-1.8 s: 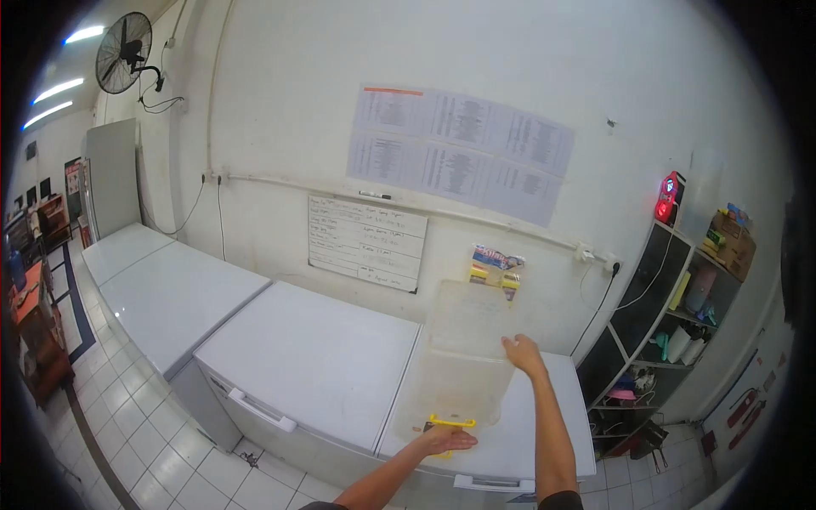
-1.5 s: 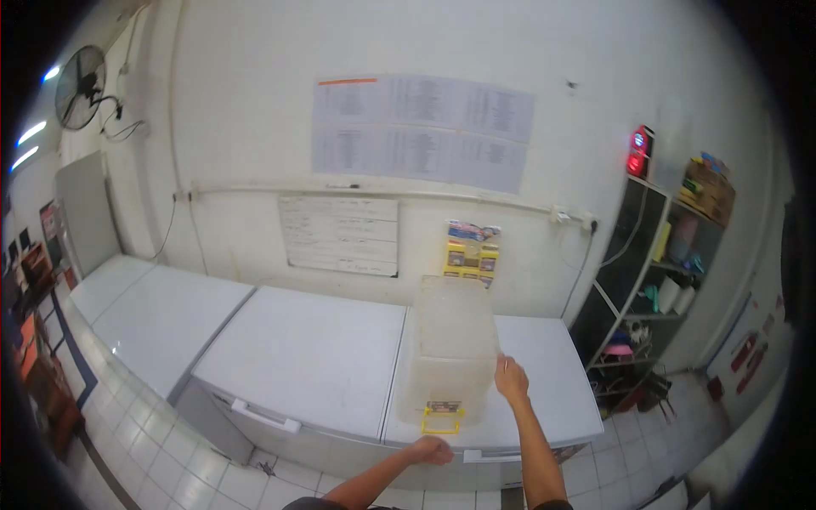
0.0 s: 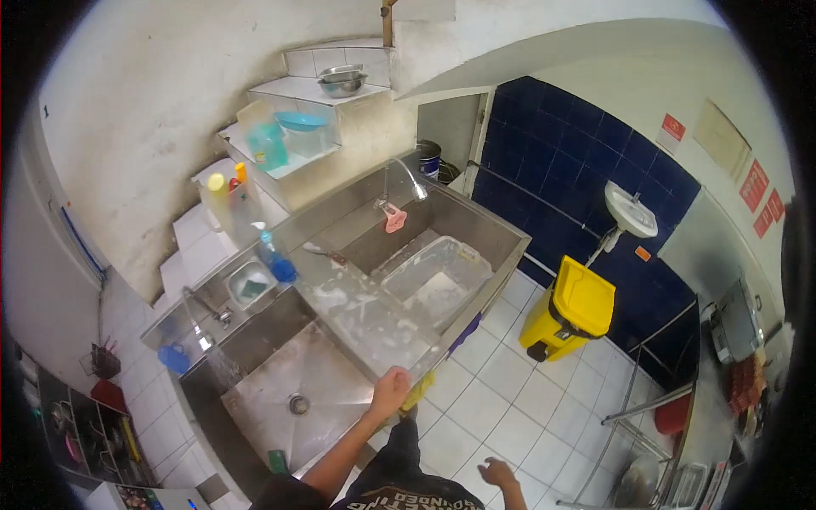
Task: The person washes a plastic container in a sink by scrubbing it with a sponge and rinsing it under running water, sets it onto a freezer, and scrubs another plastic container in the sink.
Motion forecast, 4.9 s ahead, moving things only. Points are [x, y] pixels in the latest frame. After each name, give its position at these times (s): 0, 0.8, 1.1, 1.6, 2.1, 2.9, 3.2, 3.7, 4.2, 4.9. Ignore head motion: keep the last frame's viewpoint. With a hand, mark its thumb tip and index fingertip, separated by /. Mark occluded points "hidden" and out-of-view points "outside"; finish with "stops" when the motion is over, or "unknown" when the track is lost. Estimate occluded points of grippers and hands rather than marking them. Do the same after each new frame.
clear plastic container with yellow handles: [433, 283] [433, 249] [441, 230] [427, 299] [264, 392] [218, 404] [241, 383] [247, 385] [253, 388] [255, 387]
left hand: [404, 378]/[406, 377] [439, 282]/[437, 277] [427, 259]/[427, 253] [378, 327]/[374, 320] [275, 424]/[268, 414] [235, 423]/[233, 417] [235, 410]/[235, 410] [240, 426]/[244, 428] [250, 431]/[255, 428] [272, 428]/[271, 425]
right hand: [477, 466]/[486, 461] [512, 461]/[512, 463] [525, 410]/[527, 410] [497, 346]/[497, 333] [201, 339]/[205, 329] [236, 343]/[242, 326] [302, 369]/[313, 360] [317, 377]/[317, 391] [276, 346]/[285, 337] [243, 342]/[247, 338]

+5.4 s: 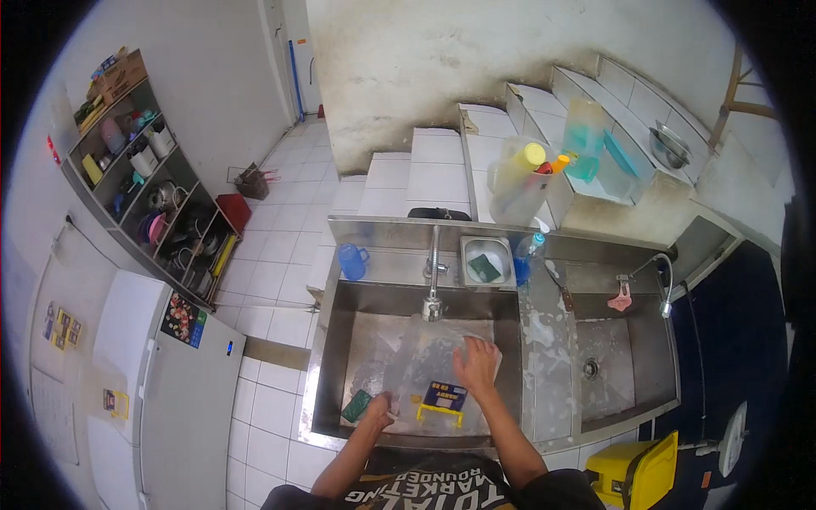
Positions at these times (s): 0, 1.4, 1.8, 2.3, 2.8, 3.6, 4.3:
clear plastic container with yellow handles: [440, 376] [415, 369] [429, 369] [431, 368] [434, 369] [418, 371] [448, 372]
left hand: [390, 392]/[395, 393] [363, 389]/[371, 392] [446, 380]/[435, 369] [441, 411]/[434, 403] [460, 383]/[444, 369] [433, 385]/[426, 378] [403, 343]/[400, 336]
right hand: [456, 351]/[467, 338] [449, 385]/[440, 381] [423, 411]/[421, 394] [457, 328]/[453, 329] [439, 412]/[444, 396] [421, 351]/[421, 351] [513, 359]/[496, 364]

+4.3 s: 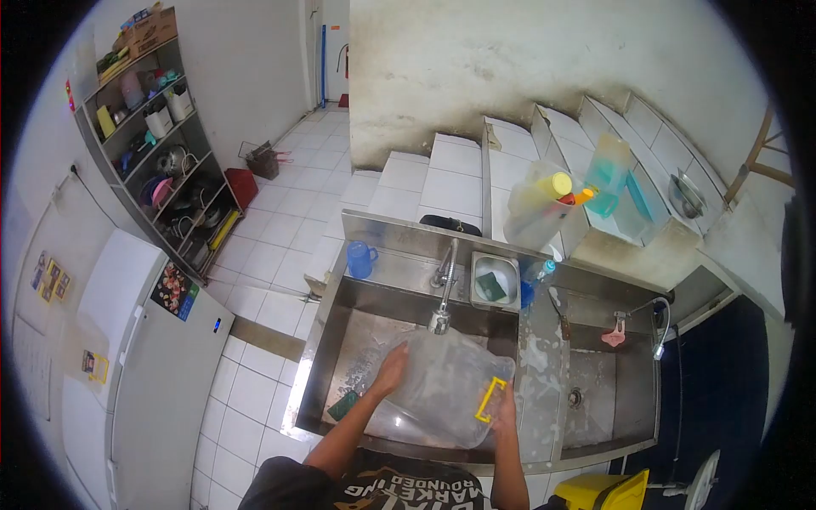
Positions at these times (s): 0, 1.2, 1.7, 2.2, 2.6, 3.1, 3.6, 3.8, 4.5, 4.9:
clear plastic container with yellow handles: [444, 385] [430, 368] [443, 387] [456, 373] [442, 385] [412, 358] [379, 329] [358, 337] [374, 349] [426, 398]
left hand: [404, 351]/[400, 343] [362, 337]/[365, 331] [369, 367]/[371, 370] [396, 339]/[393, 347] [404, 367]/[403, 367] [409, 389]/[402, 388] [411, 399]/[406, 404] [411, 389]/[406, 396] [403, 376]/[398, 381] [392, 394]/[391, 399]
right hand: [509, 381]/[491, 383] [504, 396]/[486, 392] [497, 379]/[495, 384] [441, 408]/[449, 394] [480, 419]/[485, 398] [464, 405]/[470, 398] [436, 370]/[433, 364] [426, 375]/[419, 373] [450, 360]/[441, 359] [509, 377]/[500, 376]

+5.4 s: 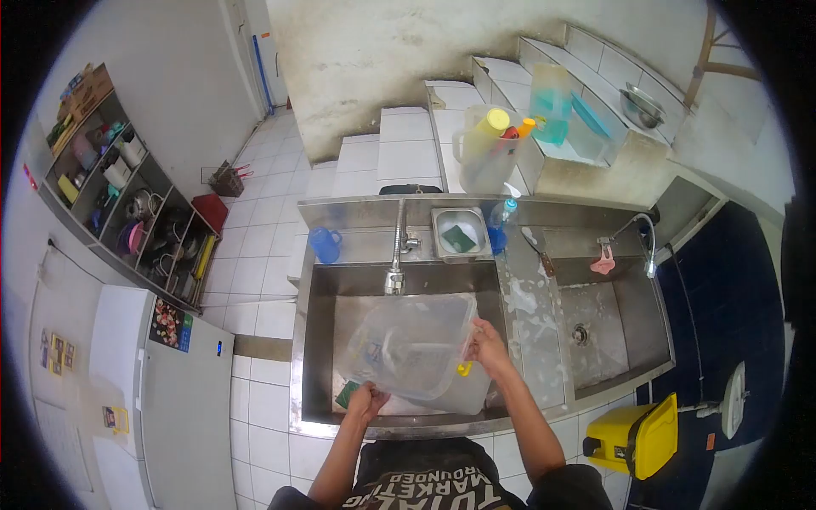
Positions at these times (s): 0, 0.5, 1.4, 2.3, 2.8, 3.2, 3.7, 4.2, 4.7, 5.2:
clear plastic container with yellow handles: [418, 354] [427, 357] [445, 343] [417, 356] [422, 358] [428, 360] [423, 364] [415, 366] [410, 372] [416, 374]
yellow and green sponge: [459, 238] [459, 238] [463, 258] [433, 351] [434, 395] [443, 393] [451, 407] [434, 399] [399, 403] [407, 399]
left hand: [373, 382]/[376, 384] [449, 351]/[436, 332] [466, 266]/[463, 241] [437, 358]/[418, 325] [430, 401]/[428, 372] [449, 402]/[438, 376] [460, 408]/[447, 382] [443, 404]/[436, 383] [405, 408]/[395, 389] [411, 403]/[404, 387]
right hand: [474, 330]/[468, 324] [457, 336]/[450, 331] [454, 334]/[452, 332] [444, 337]/[448, 335] [459, 334]/[463, 333] [460, 333]/[465, 331] [470, 327]/[475, 329] [463, 360]/[472, 333] [472, 367]/[480, 345] [479, 372]/[485, 352]

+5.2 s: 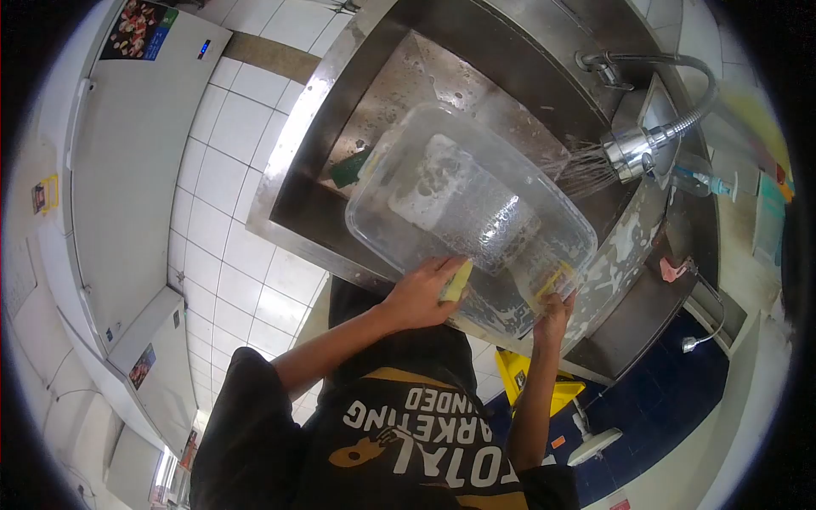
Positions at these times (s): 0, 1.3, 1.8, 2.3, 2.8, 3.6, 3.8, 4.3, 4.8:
clear plastic container with yellow handles: [469, 219] [480, 209] [492, 208] [486, 215] [480, 218] [474, 215] stops
yellow and green sponge: [455, 280] [495, 213] [492, 205] [462, 242] [366, 204] [354, 200] [360, 200] [380, 124] [394, 122]
left hand: [458, 293]/[462, 258] [507, 211]/[498, 209] [510, 210]/[506, 204] [476, 260]/[471, 248] [384, 212]/[380, 205] [366, 210]/[366, 204] [375, 203]/[377, 197] [391, 148]/[403, 143] [423, 135]/[418, 126]
right hand: [548, 296]/[565, 271] [548, 230]/[558, 232] [548, 226]/[558, 226] [545, 231]/[554, 231] [544, 229]/[554, 227] [535, 228]/[544, 226] stops

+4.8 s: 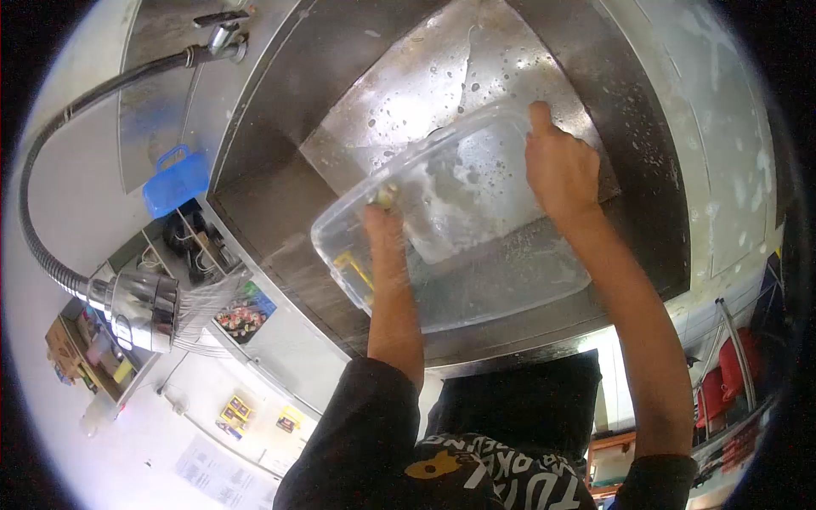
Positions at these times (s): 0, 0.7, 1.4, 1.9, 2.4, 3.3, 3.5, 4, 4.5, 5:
clear plastic container with yellow handles: [456, 223] [436, 219] [419, 238] [407, 272] [389, 285] [389, 295] [344, 268] [358, 303] [354, 304] [327, 344]
yellow and green sponge: [384, 198] [368, 188] [448, 249] outside outside stops
left hand: [390, 194]/[383, 191] [366, 185]/[362, 179] [397, 269]/[410, 254] unknown
right hand: [541, 137]/[540, 122] [533, 141]/[544, 114] [535, 156]/[560, 112] [591, 248]/[598, 208] [484, 273]/[491, 202] [534, 287]/[519, 285] [487, 223]/[466, 218] [355, 285]/[350, 278] [388, 368]/[372, 332] [220, 277]/[254, 229]

